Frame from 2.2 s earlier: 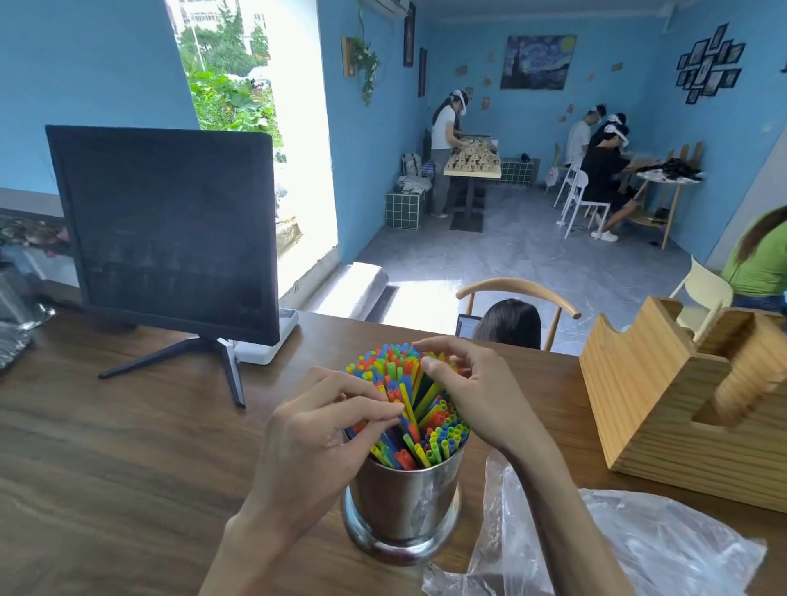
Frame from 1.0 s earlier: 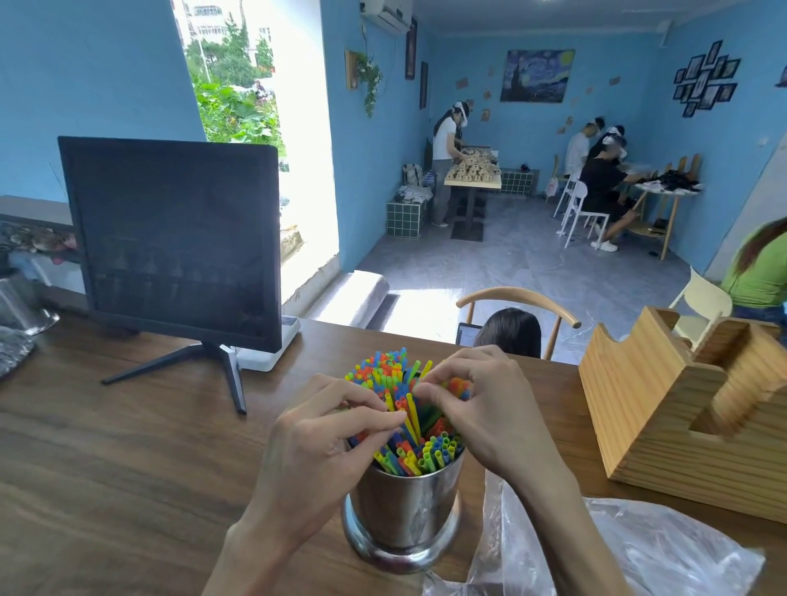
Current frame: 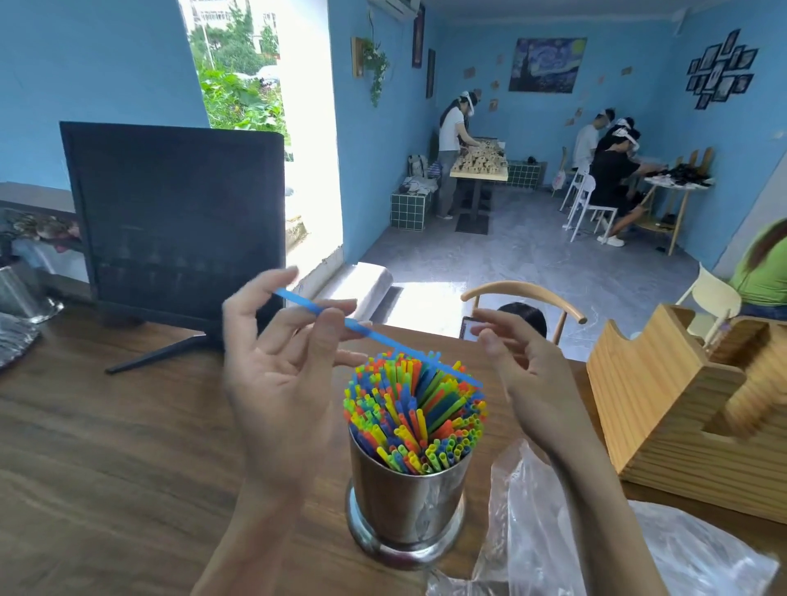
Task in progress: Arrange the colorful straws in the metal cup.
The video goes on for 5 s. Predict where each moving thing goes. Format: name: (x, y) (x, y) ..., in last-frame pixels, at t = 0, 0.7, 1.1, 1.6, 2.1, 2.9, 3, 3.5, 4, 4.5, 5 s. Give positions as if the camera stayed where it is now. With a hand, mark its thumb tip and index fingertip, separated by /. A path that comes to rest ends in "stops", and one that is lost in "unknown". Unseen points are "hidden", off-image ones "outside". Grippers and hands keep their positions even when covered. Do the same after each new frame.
blue straw: (378, 337) (348, 261) (375, 327) (379, 328) (381, 313) hidden hidden hidden hidden hidden hidden
yellow straw: hidden hidden hidden (439, 373) (445, 367) (465, 354) (478, 349) (364, 306) (423, 406) hidden hidden
left hand: (338, 312)/(287, 277) (395, 331)/(395, 323) (409, 366)/(339, 256) (411, 363)/(337, 247) (416, 359)/(441, 289) (442, 364)/(457, 330) (440, 365)/(456, 358) (315, 282)/(331, 286) (431, 374)/(432, 367) (460, 423)/(458, 378) (448, 415)/(449, 383)
right hand: (479, 331)/(465, 314) (489, 326)/(471, 312) (471, 355)/(455, 345) (453, 353)/(447, 354) (457, 348)/(453, 344) (491, 326)/(493, 317) (523, 315)/(527, 311) (466, 351)/(467, 349) (458, 360)/(454, 354) (464, 381)/(462, 377) (464, 399)/(471, 395)

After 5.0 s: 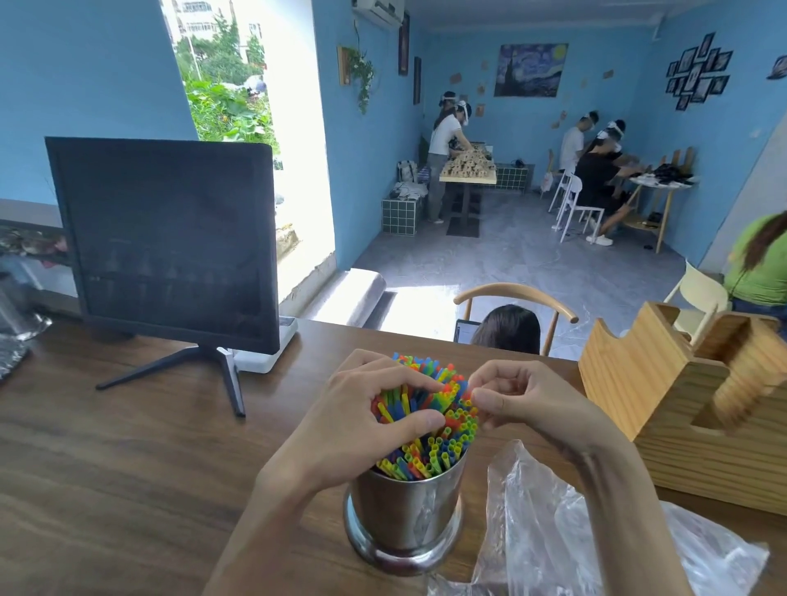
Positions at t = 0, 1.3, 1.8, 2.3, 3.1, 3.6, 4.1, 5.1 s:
yellow straw: hidden (399, 328) (504, 324) (425, 393) hidden hidden hidden hidden
orange-red straw: hidden hidden hidden hidden hidden (399, 299) (490, 354) hidden
left hand: (442, 419)/(442, 386) (351, 283)/(319, 250) (382, 344)/(376, 356) (425, 366)/(421, 354) (426, 368)/(427, 365) (357, 263)/(337, 244) (420, 375)/(436, 374) (433, 364)/(436, 364)
right hand: (456, 402)/(464, 398) (446, 345)/(427, 358) (577, 294)/(551, 297) (445, 341)/(434, 369) (482, 326)/(442, 360) (457, 343)/(434, 342) (518, 312)/(521, 283) (495, 316)/(462, 352)

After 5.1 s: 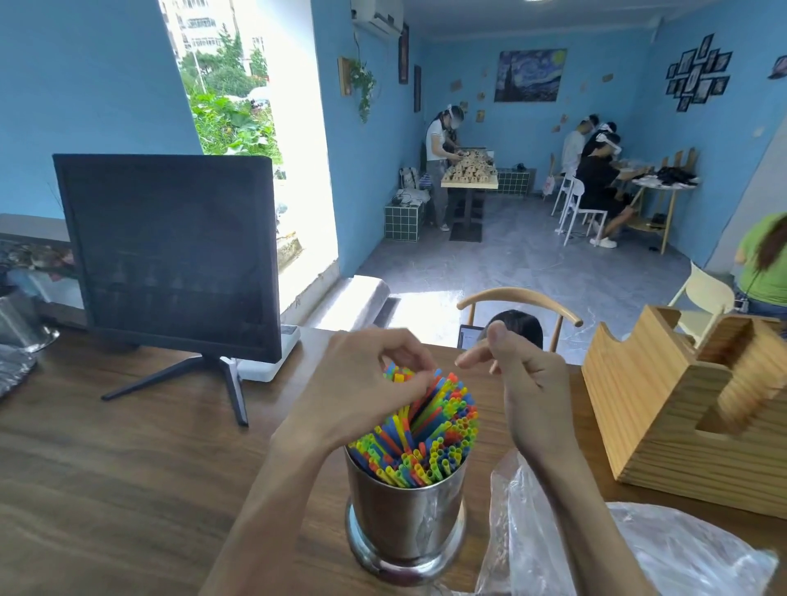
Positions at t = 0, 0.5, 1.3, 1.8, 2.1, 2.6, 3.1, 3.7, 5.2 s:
orange-red straw: hidden (433, 322) (416, 412) (413, 421) (413, 421) (413, 421) hidden hidden hidden
left hand: (431, 371)/(435, 371) (353, 296)/(347, 285) (388, 350)/(396, 347) (406, 352)/(414, 360) (407, 359)/(413, 361) (403, 379)/(404, 369) (396, 415)/(403, 389) (418, 443)/(418, 421) (406, 425)/(400, 401)
right hand: (492, 322)/(460, 359) (494, 335)/(488, 336) (421, 370)/(417, 398) (436, 364)/(413, 368) (443, 362)/(418, 374) (433, 371)/(421, 359) (419, 387)/(412, 386) (425, 396)/(423, 401) (417, 371)/(421, 331)

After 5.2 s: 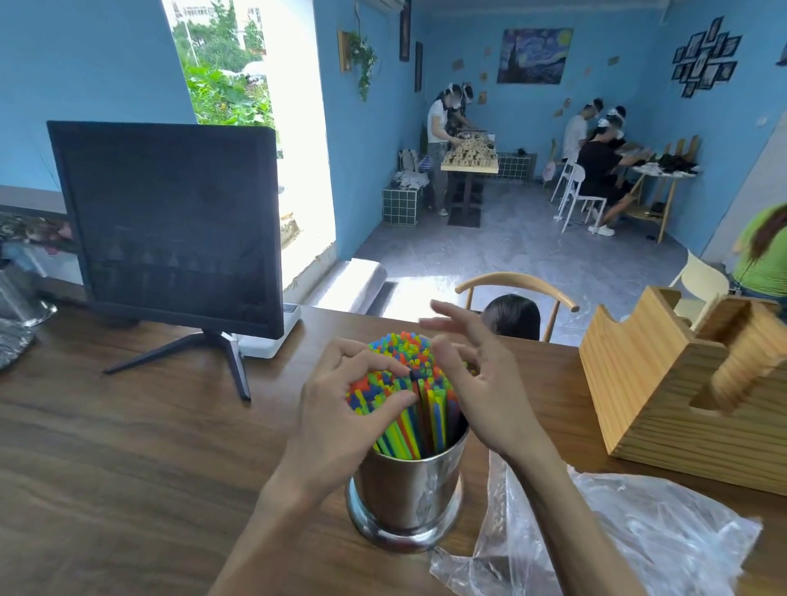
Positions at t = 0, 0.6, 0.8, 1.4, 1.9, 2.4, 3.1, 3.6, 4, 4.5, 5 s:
left hand: (411, 396)/(406, 373) (383, 383)/(374, 351) (389, 392)/(385, 358) (399, 408)/(381, 338) (429, 400)/(386, 310) (405, 463)/(359, 313) (418, 390)/(381, 318) (401, 397)/(378, 329) (403, 397)/(384, 331) (415, 415)/(389, 327) (373, 304)/(380, 309)
right hand: (424, 344)/(428, 305) (407, 394)/(423, 306) (412, 387)/(422, 311) (428, 393)/(435, 309) (400, 419)/(434, 296) (426, 366)/(439, 312) (405, 413)/(417, 307) (425, 385)/(428, 326) (442, 397)/(434, 333) (445, 404)/(430, 336) (443, 402)/(428, 337)

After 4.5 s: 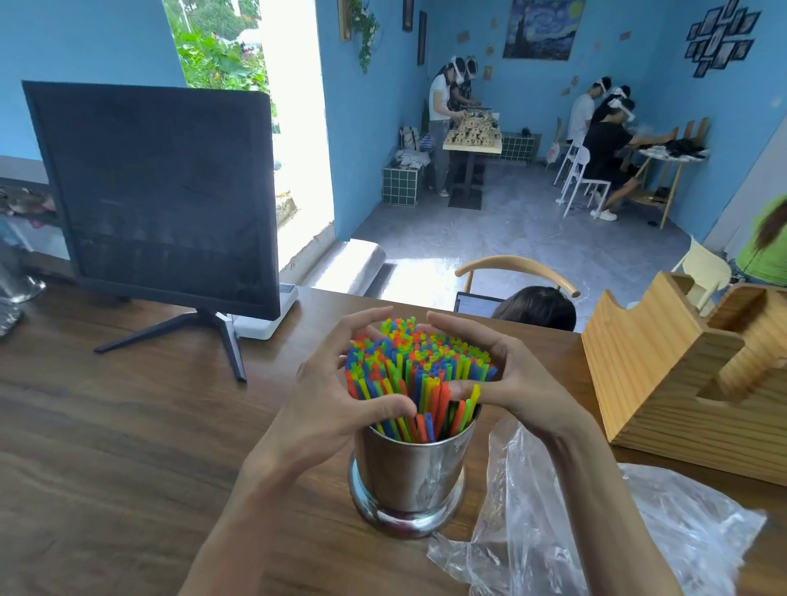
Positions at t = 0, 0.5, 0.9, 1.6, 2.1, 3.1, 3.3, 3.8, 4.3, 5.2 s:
left hand: (417, 403)/(390, 311) (374, 285)/(381, 291) (393, 311)/(393, 321) (399, 319)/(399, 313) (407, 343)/(410, 314) (390, 410)/(398, 389) (408, 412)/(424, 384) (384, 327)/(410, 326) (388, 346)/(417, 340) (415, 360)/(412, 360)
right hand: (447, 391)/(432, 320) (445, 388)/(430, 321) (441, 381)/(429, 321) (458, 350)/(428, 325) (423, 369)/(413, 361) (440, 344)/(419, 331) (443, 335)/(428, 309) (455, 329)/(439, 296) (452, 331)/(434, 304) (451, 332)/(427, 312)

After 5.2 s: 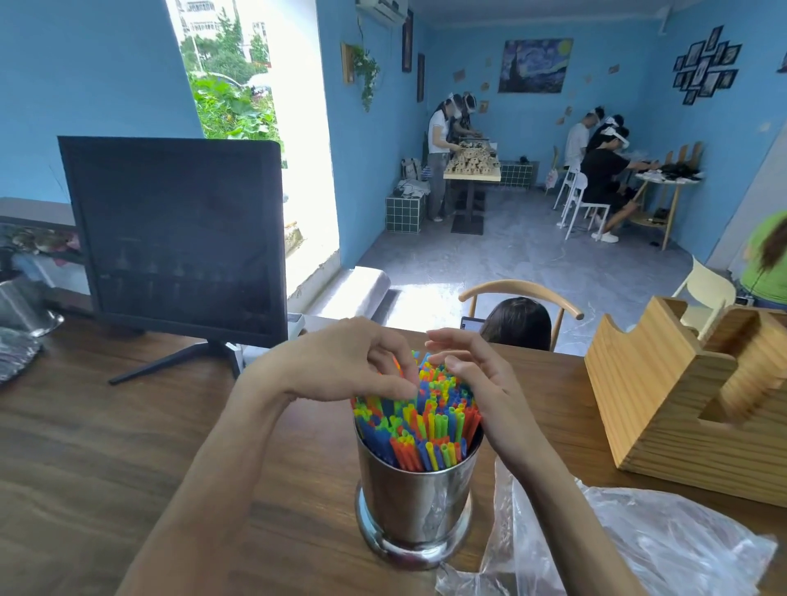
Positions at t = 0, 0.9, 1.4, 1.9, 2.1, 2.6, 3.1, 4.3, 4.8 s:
pair of yellow straws: hidden (381, 263) (487, 316) (471, 314) (472, 329) hidden hidden hidden hidden
yellow straw: hidden hidden hidden hidden hidden (387, 348) (456, 301) (440, 364) (428, 377)
left hand: (417, 387)/(415, 388) (283, 172)/(289, 168) (383, 341)/(392, 329) (406, 343)/(408, 356) (403, 347)/(401, 358) (383, 280)/(392, 290) (361, 269)/(382, 250) (417, 357)/(418, 370) (423, 350)/(420, 359)
right hand: (451, 359)/(428, 340) (444, 356)/(425, 339) (500, 316)/(473, 314) (448, 336)/(508, 262) (455, 341)/(516, 262) (439, 350)/(425, 365) (481, 315)/(451, 306) (461, 332)/(440, 324) (462, 330)/(437, 328)

